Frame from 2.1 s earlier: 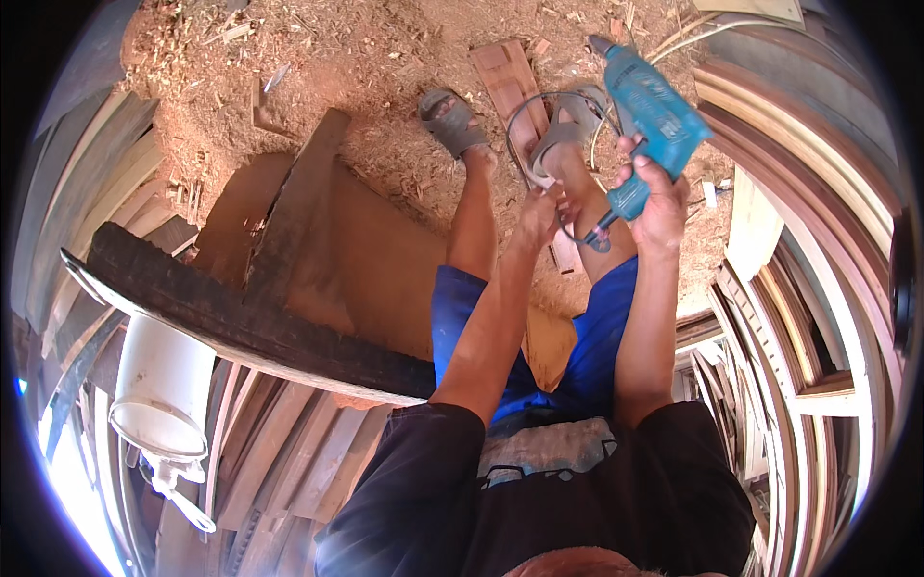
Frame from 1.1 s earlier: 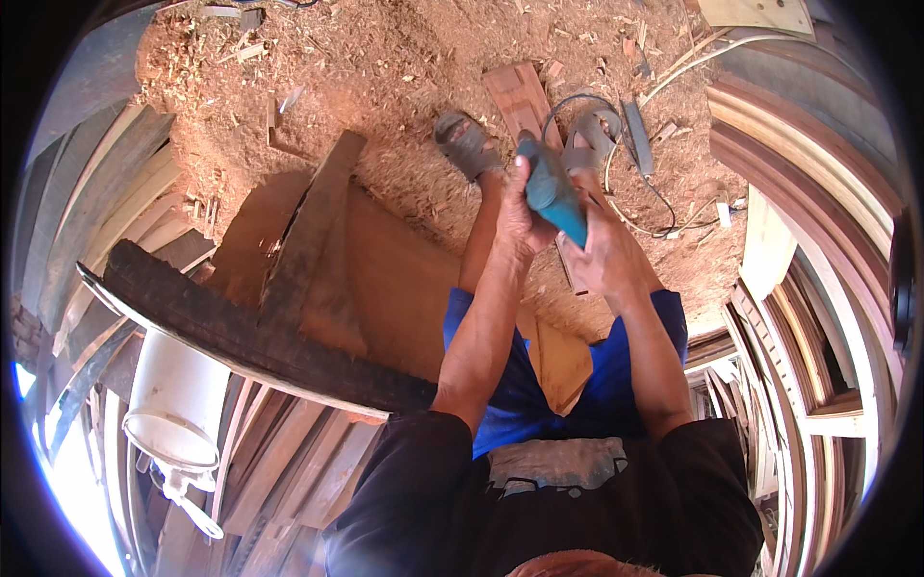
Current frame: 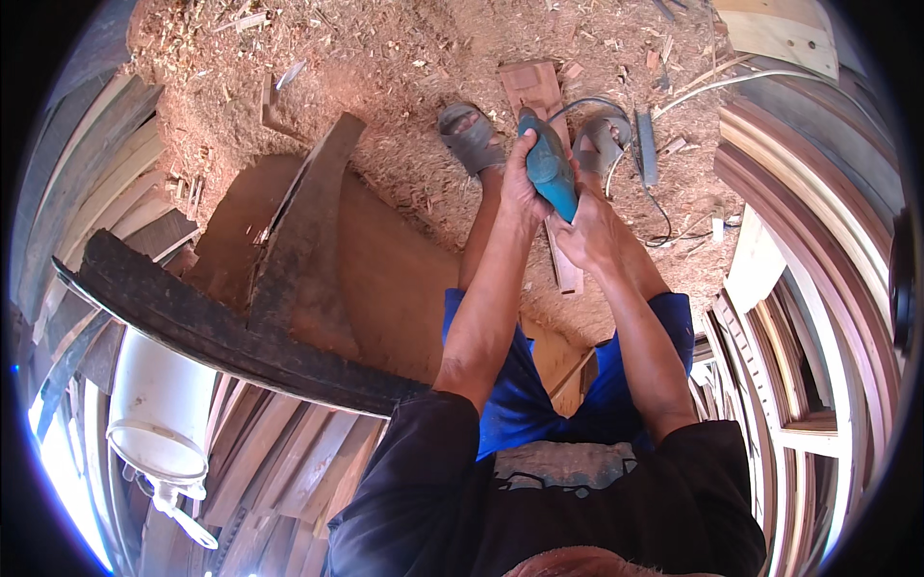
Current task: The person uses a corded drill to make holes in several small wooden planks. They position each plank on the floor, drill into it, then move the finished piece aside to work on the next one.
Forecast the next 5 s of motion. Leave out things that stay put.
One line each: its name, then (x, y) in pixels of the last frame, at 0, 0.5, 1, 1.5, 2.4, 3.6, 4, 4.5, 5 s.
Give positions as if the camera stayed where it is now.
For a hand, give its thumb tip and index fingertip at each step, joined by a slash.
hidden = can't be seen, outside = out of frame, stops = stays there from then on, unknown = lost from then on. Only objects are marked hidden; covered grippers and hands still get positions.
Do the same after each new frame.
right hand: (562, 220)/(573, 187) (560, 212)/(578, 158) (552, 208)/(579, 159) (546, 206)/(578, 156) (553, 205)/(574, 175) (549, 203)/(572, 178) (550, 204)/(573, 171) (549, 204)/(573, 164) (552, 204)/(576, 161)

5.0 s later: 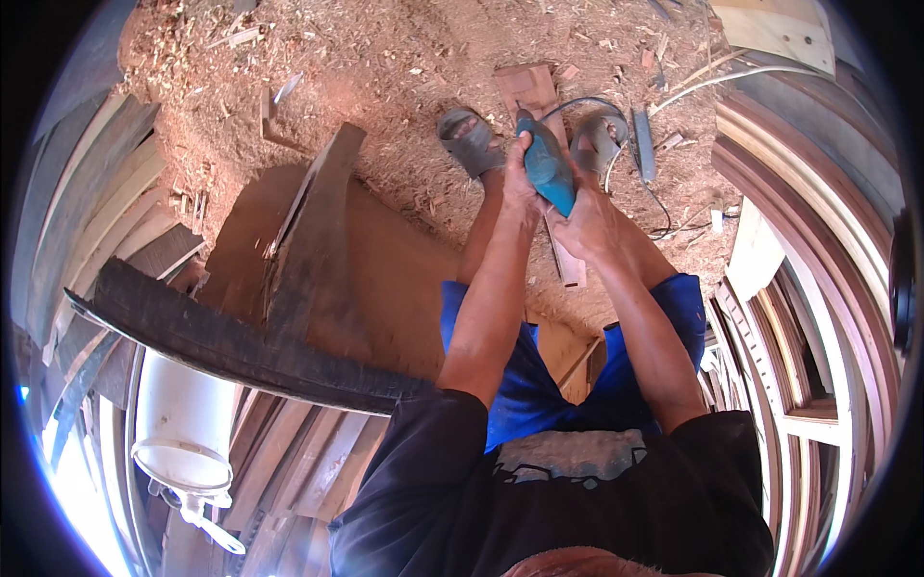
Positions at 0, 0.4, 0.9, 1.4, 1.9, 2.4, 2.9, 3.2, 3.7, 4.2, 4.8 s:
right hand: (553, 208)/(574, 164) (548, 207)/(580, 167) (541, 206)/(577, 169) (539, 210)/(576, 176) (536, 209)/(567, 174) (541, 212)/(565, 183) (547, 207)/(572, 172) (549, 207)/(573, 178) (540, 199)/(569, 178) (556, 196)/(574, 169) (572, 199)/(581, 161)

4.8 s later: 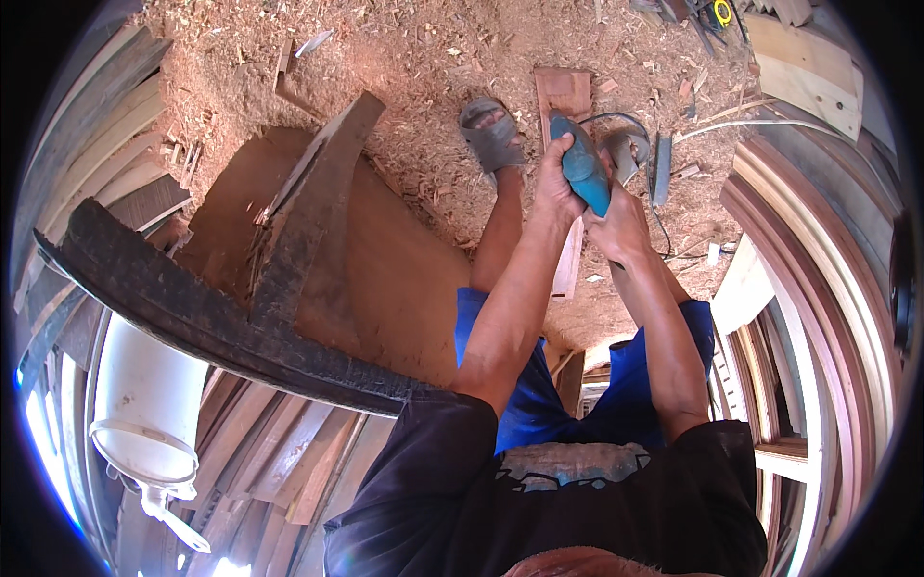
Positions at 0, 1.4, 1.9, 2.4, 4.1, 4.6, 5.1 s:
teal corded electric drill: (582, 166) (572, 164) (576, 160) (576, 168) (568, 163) (571, 155) (538, 246)
left hand: (565, 135)/(588, 142) (553, 138)/(581, 140) (554, 131)/(579, 135) (558, 136)/(580, 139) (549, 132)/(573, 136) (551, 126)/(580, 131) (506, 224)/(553, 198)
right hand: (594, 211)/(607, 176) (571, 209)/(603, 178) (587, 206)/(604, 176) (588, 214)/(607, 173) (569, 200)/(595, 175) (585, 202)/(601, 168) (626, 214)/(630, 196)

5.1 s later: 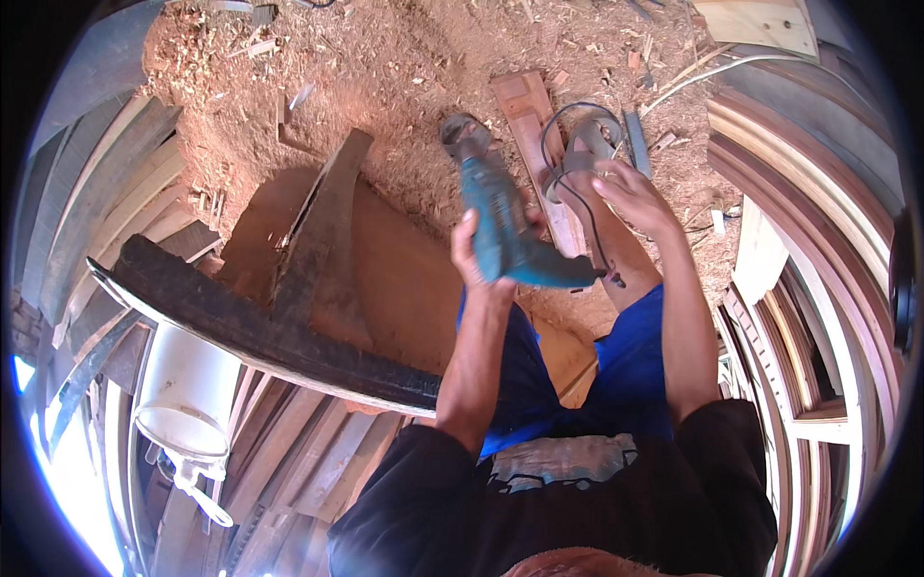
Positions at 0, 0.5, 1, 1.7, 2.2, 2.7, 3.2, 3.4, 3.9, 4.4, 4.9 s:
teal corded electric drill: (501, 228) (408, 311) (580, 286) (552, 189) (556, 167) (556, 165) (555, 164) stops
left hand: (466, 213)/(510, 186) (356, 319)/(424, 248) (556, 260)/(606, 247) (533, 165)/(565, 165) (539, 143)/(570, 148) (534, 139)/(569, 146) (539, 139)/(568, 145) (539, 139)/(569, 145) (539, 137)/(573, 146) (533, 140)/(568, 145) (537, 134)/(564, 136)
right hand: (591, 189)/(599, 174) (713, 182)/(703, 181) (700, 370)/(696, 372) (563, 242)/(585, 200) (562, 223)/(584, 184) (565, 218)/(583, 183) (569, 217)/(582, 184) (566, 215)/(583, 180) (564, 213)/(586, 182) (561, 211)/(584, 176) (564, 202)/(586, 168)

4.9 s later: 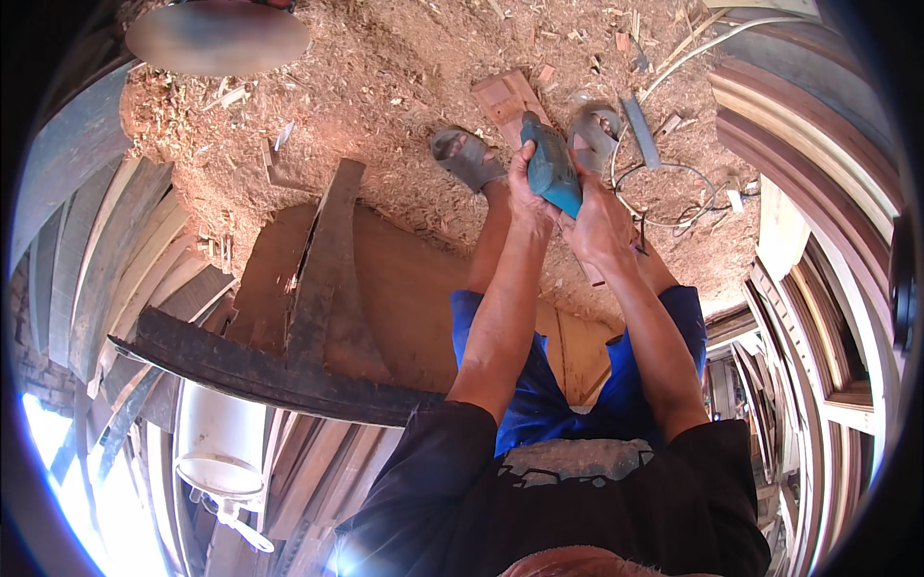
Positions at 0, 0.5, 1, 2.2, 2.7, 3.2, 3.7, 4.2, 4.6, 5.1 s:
right hand: (563, 214)/(583, 173) (553, 213)/(581, 174) (564, 211)/(586, 170) (576, 207)/(587, 176) (577, 201)/(585, 171) (573, 205)/(585, 174) (571, 206)/(582, 170) (568, 198)/(581, 167) (569, 195)/(581, 162) (572, 204)/(584, 170)

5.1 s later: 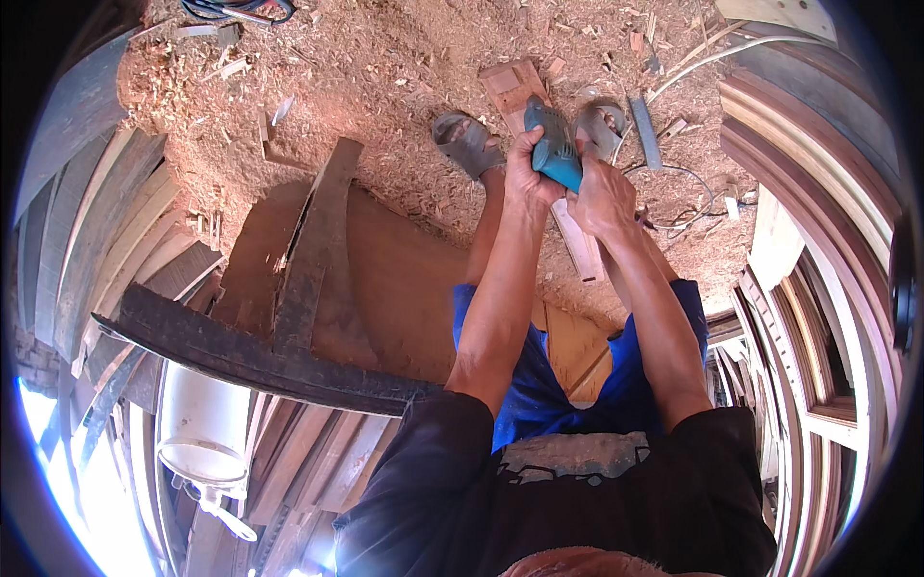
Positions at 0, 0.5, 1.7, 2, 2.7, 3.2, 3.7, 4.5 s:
teal corded electric drill: (553, 146) (550, 135) (543, 169) (544, 166) (542, 164) (543, 163) stops
left hand: (537, 129)/(553, 119) (534, 115)/(550, 108) (519, 141)/(555, 143) (520, 138)/(555, 140) (517, 135)/(553, 137) (518, 137)/(554, 138) (519, 136)/(553, 136) (520, 128)/(548, 131)
right hand: (573, 198)/(588, 165) (571, 181)/(582, 144) (568, 226)/(575, 190) (559, 220)/(575, 170) (563, 214)/(573, 177) stops

